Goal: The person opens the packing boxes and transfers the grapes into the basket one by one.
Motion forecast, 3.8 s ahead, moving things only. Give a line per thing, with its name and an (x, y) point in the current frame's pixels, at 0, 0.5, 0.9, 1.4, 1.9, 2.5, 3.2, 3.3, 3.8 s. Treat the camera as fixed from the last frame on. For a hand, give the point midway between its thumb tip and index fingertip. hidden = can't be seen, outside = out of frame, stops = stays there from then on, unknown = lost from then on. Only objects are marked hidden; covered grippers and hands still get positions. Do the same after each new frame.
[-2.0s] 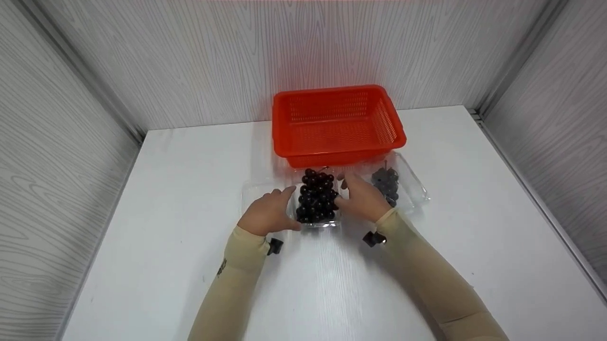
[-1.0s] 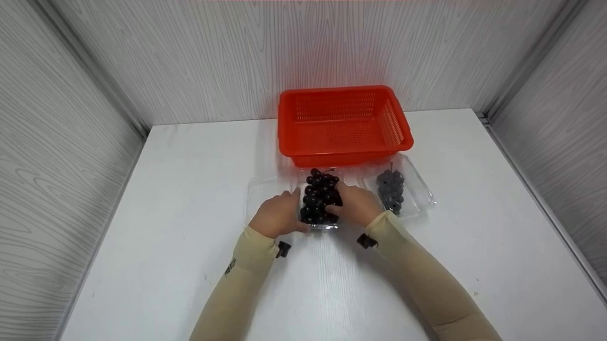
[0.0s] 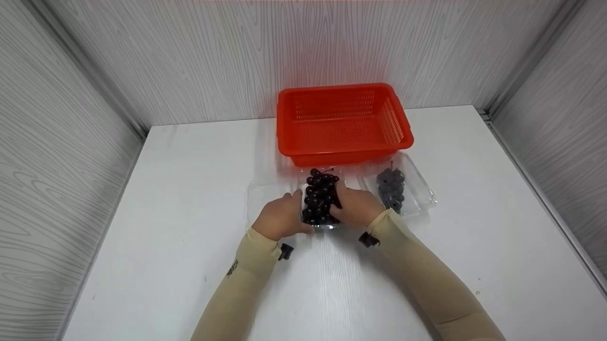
right hand: (330, 191) (330, 197) (329, 196) (327, 193) (322, 192) (317, 192) (315, 194) (316, 197) (318, 199)

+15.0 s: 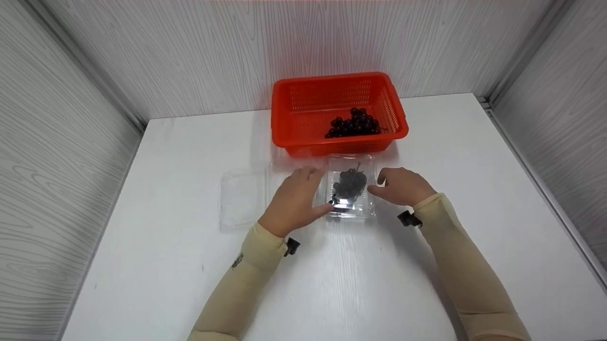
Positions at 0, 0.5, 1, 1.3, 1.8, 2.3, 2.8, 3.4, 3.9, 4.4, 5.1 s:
clear plastic clamshell box: (269, 195) (262, 193) (252, 193) stops
clear plastic clamshell box: (350, 188) (343, 188) (338, 189) stops
bunch of dark grapes: (349, 187) (342, 187) (337, 188) stops
left hand: (324, 182) (327, 195) stops
right hand: (370, 183) (364, 186) (358, 188) (354, 191) (356, 203) stops

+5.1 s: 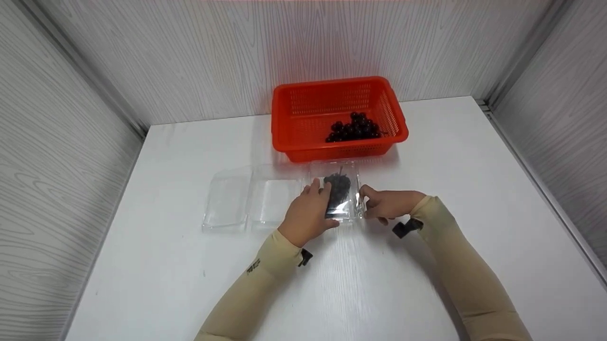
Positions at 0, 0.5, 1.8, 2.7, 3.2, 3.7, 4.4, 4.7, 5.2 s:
left hand: (329, 199) (330, 199) (330, 200) (330, 199) (330, 199) (330, 199) (332, 200) (335, 199) (357, 196)

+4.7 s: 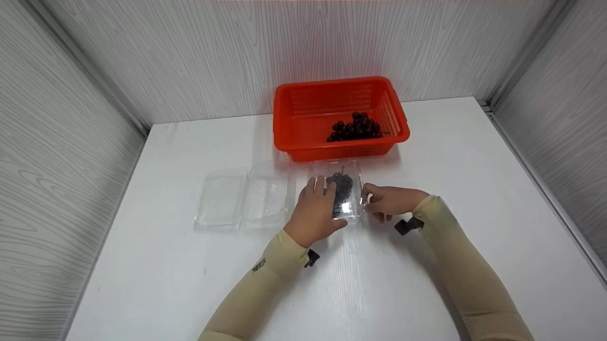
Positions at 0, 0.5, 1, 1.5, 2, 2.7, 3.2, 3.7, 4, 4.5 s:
left hand: (336, 199) (358, 195) (359, 196) (358, 197) (357, 195) (355, 194) (355, 191) (354, 185) (353, 179) (352, 178)

